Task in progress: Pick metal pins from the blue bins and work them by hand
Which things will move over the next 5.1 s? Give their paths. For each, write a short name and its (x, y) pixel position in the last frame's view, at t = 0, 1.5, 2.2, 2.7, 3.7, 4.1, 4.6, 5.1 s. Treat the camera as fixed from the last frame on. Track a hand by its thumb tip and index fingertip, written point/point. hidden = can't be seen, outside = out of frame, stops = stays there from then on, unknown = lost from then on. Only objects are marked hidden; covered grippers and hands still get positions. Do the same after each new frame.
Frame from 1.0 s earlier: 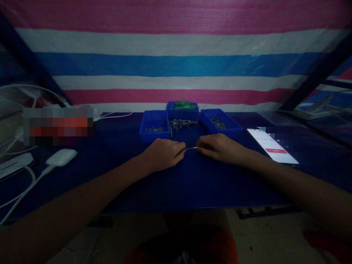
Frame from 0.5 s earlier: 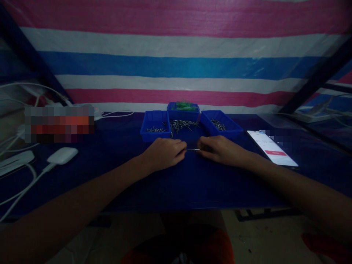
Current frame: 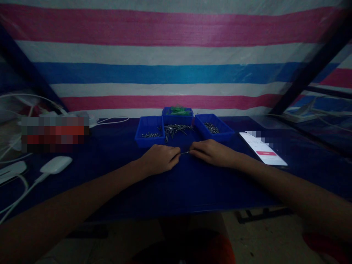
left hand: (179, 156)/(176, 158) (183, 157)/(184, 154) (183, 163)/(184, 160) (179, 159)/(181, 157) (180, 157)/(178, 154) stops
right hand: (191, 153)/(193, 156) (189, 157)/(188, 158) (188, 161)/(189, 163) (190, 160)/(192, 161) (191, 160)/(189, 161) (190, 159)/(189, 156) (192, 157)/(192, 158) (192, 157)/(193, 158)

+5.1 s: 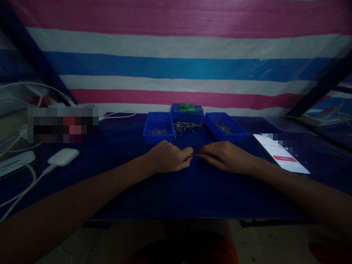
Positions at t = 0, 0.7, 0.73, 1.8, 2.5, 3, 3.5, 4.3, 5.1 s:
left hand: (189, 158)/(186, 154) (190, 158)/(186, 156) (190, 158)/(186, 156) (190, 158)/(184, 157) (188, 155)/(184, 154) (187, 155)/(184, 154) (191, 153)/(183, 154) (189, 150)/(191, 149) (194, 161)/(198, 158)

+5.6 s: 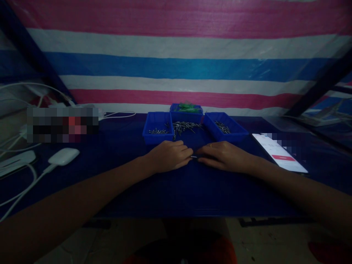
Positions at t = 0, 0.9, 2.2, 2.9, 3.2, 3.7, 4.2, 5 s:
right hand: (201, 161)/(198, 158) (204, 155)/(203, 155) (202, 153)/(204, 156) (202, 157)/(205, 161) stops

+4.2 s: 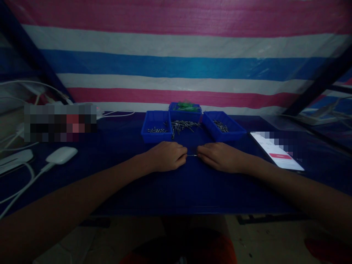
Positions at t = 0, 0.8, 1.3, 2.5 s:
thin metal pin: (192, 155) (192, 155) (192, 155) (199, 140)
left hand: (186, 157)/(180, 159) (186, 157)/(180, 160) (185, 158)/(181, 159) (183, 148)/(180, 144)
right hand: (199, 158)/(202, 160) (199, 157)/(201, 159) (200, 160)/(202, 159) (208, 145)/(207, 143)

